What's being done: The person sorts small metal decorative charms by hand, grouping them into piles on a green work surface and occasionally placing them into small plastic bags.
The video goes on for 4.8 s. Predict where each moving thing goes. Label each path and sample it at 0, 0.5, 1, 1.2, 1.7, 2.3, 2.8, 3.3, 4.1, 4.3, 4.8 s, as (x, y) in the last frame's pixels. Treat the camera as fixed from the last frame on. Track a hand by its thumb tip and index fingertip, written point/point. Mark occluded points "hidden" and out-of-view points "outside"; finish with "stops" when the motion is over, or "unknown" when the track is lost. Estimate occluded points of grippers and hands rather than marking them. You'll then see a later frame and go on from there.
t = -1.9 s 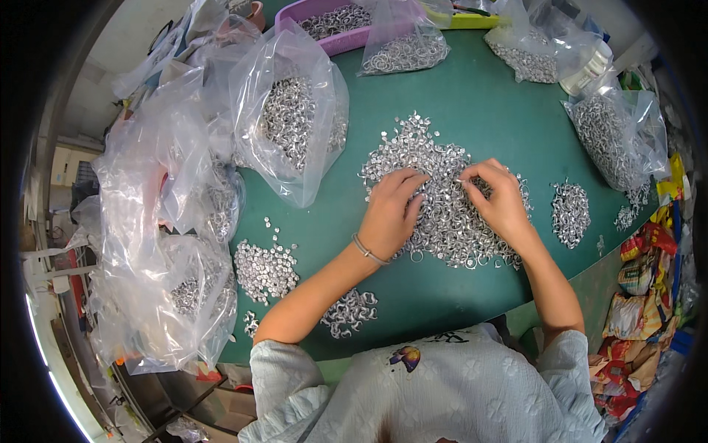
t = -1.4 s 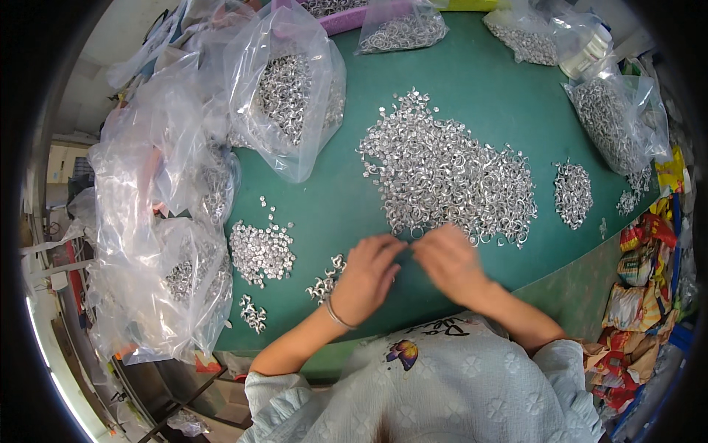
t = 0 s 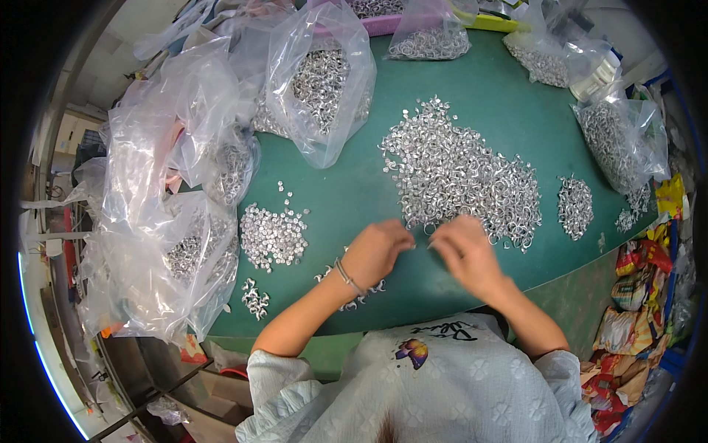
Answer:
left hand: (406, 247)/(409, 246) (414, 277)/(418, 264) (413, 222)/(431, 189) (419, 205)/(436, 185) (452, 185)/(469, 164) (406, 189)/(420, 173) (430, 178)/(438, 166) (431, 184)/(438, 174) (430, 178)/(443, 171) (426, 219)/(439, 212) (375, 276)/(388, 267)
right hand: (438, 245)/(438, 240) (430, 206)/(426, 186) (492, 194)/(497, 181) (492, 215)/(498, 193) (478, 210)/(485, 190) (455, 241)/(455, 204) (481, 196)/(482, 184) (514, 183)/(516, 174) (526, 194)/(529, 187) (503, 218)/(505, 206) (523, 233)/(530, 225)

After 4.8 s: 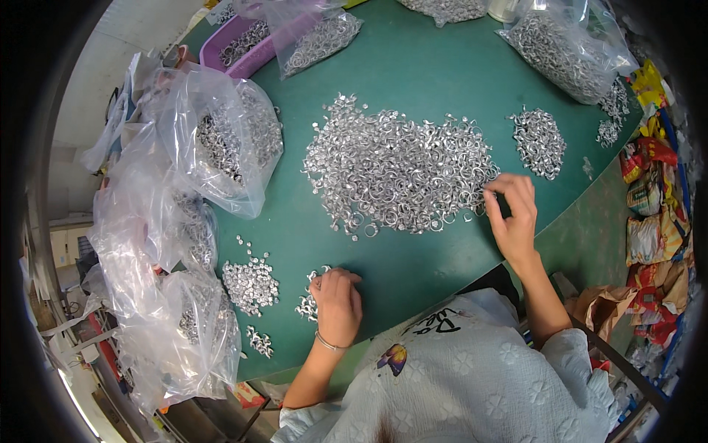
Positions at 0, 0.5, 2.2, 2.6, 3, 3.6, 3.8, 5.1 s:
left hand: (350, 289)/(357, 278) (418, 180)/(423, 147) (357, 217)/(353, 188) (392, 219)/(390, 189) (357, 204)/(354, 175) (356, 243)/(359, 220) (350, 248)/(355, 223) (346, 235)/(328, 209)
right hand: (484, 196)/(489, 185) (428, 244)/(420, 211) (467, 188)/(468, 179) (433, 199)/(437, 187) (445, 186)/(452, 180) (457, 174)/(451, 170) (471, 163)/(465, 160) (410, 201)/(399, 195)

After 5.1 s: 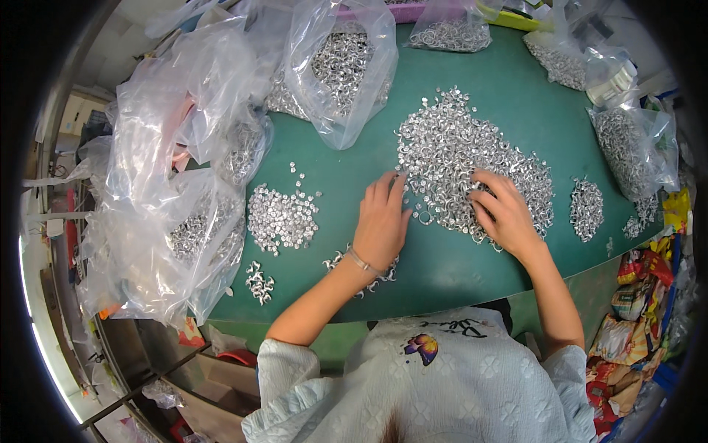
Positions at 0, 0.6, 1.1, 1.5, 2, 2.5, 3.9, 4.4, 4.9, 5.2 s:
small silver charm: hidden hidden hidden hidden hidden hidden (464, 180) (465, 181) (448, 174) (448, 179)
left hand: (405, 211)/(404, 178) (438, 222)/(457, 190) (450, 209)/(472, 188) (432, 197)/(452, 168) (437, 236)/(458, 199) (422, 235)/(455, 215) (461, 197)/(460, 173) (453, 187)/(462, 174) (441, 180)/(449, 170) (444, 184)/(452, 174)
right hand: (478, 206)/(474, 196) (459, 237)/(456, 204) (470, 196)/(474, 161) (480, 206)/(483, 170) (462, 253)/(468, 201) (493, 242)/(494, 220) (467, 182)/(467, 176) (468, 192)/(474, 183) (500, 179)/(511, 159) (466, 211)/(478, 177)

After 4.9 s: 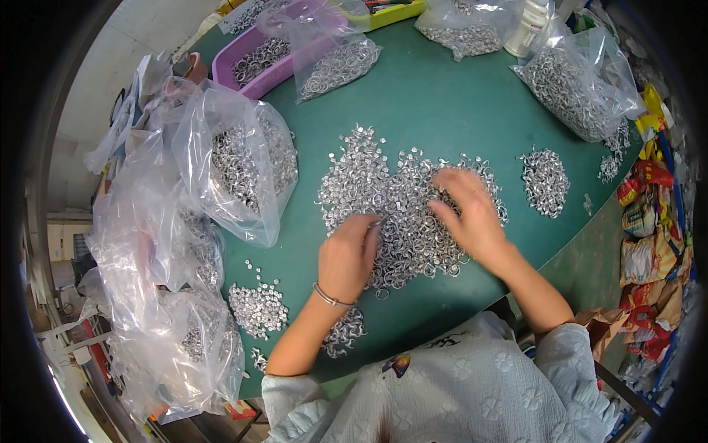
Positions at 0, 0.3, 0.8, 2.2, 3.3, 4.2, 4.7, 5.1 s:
small pile of curved silver charms: (340, 331) (340, 331) (340, 331) (332, 327) (329, 325) stops
small silver charm: (377, 223) (378, 228) (352, 280) hidden hidden hidden hidden hidden
left hand: (373, 231)/(376, 219) (376, 234)/(380, 223) (346, 287)/(350, 275) (376, 315)/(371, 299) (369, 315)/(363, 300) (358, 278)/(371, 248) (385, 268)/(389, 246) (419, 251)/(442, 225)
right hand: (433, 202)/(437, 176) (411, 247)/(412, 208) (440, 287)/(429, 264) (400, 297)/(384, 282) (403, 268)/(393, 261) (452, 264)/(446, 254) (445, 266)/(438, 246) (439, 288)/(428, 277)

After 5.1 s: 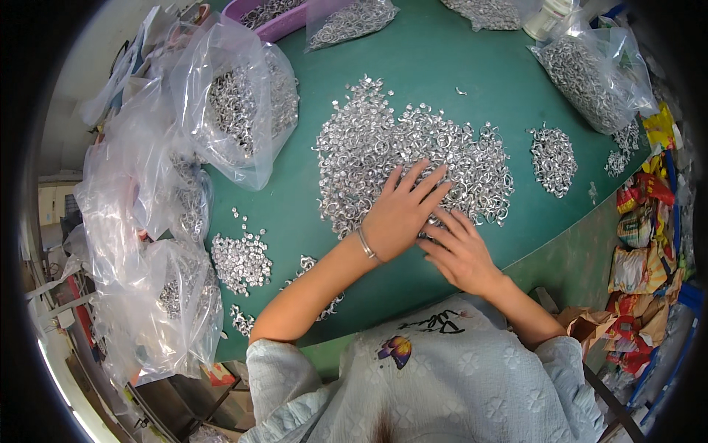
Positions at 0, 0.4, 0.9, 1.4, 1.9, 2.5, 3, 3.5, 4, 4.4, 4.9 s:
curved silver charm: hidden hidden hidden hidden hidden hidden hidden (471, 167) (375, 273) (376, 281) hidden
left hand: (418, 212)/(446, 185) (367, 237)/(390, 216) (416, 235)/(431, 204) (429, 224)/(452, 195) (397, 241)/(419, 217) (433, 230)/(448, 202) (417, 246)/(431, 222) (410, 259)/(422, 234) (368, 278)/(372, 256) (371, 288)/(372, 277) (357, 279)/(347, 263)
right hand: (436, 254)/(426, 240) (466, 243)/(457, 239) (445, 227)/(446, 197) (483, 208)/(486, 188) (469, 215)/(473, 188) (465, 179)/(469, 169) (463, 172)/(462, 166) (469, 172)/(474, 164) (378, 280)/(384, 274) (423, 265)/(420, 244) (451, 202)/(451, 188)

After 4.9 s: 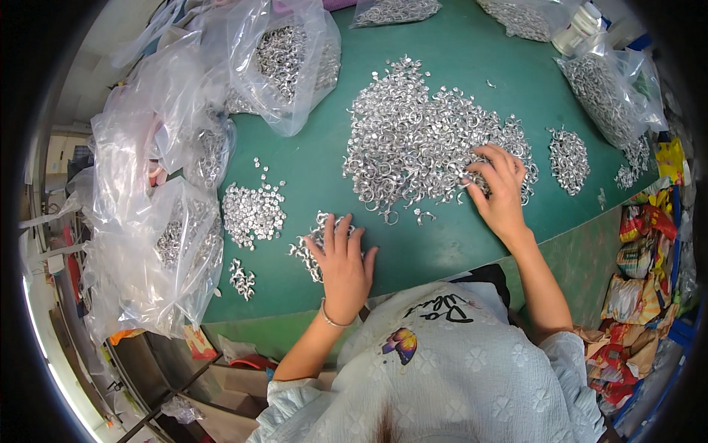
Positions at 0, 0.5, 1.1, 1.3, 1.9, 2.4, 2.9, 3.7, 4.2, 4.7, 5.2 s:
small pile of curved silver charms: (323, 248) (322, 246) (322, 246) (322, 246) (322, 246) (322, 246) (332, 240) (330, 238) (352, 246) (354, 248) (357, 251)
left hand: (369, 249)/(361, 230) (386, 204)/(378, 164) (464, 190)/(478, 154) (456, 218)/(480, 181) (421, 196)/(423, 180) (386, 210)/(387, 179) (341, 255)/(305, 230) (337, 237)/(310, 215) (346, 245)/(334, 218) (385, 246)/(379, 214) (426, 191)/(442, 156)
right hand: (471, 183)/(472, 169) (410, 204)/(399, 166) (465, 150)/(465, 135) (480, 142)/(482, 134) (450, 190)/(448, 151) (481, 157)/(482, 147) (401, 256)/(391, 221) (324, 254)/(310, 213) (352, 254)/(336, 215) (410, 193)/(410, 146) (460, 182)/(457, 154)

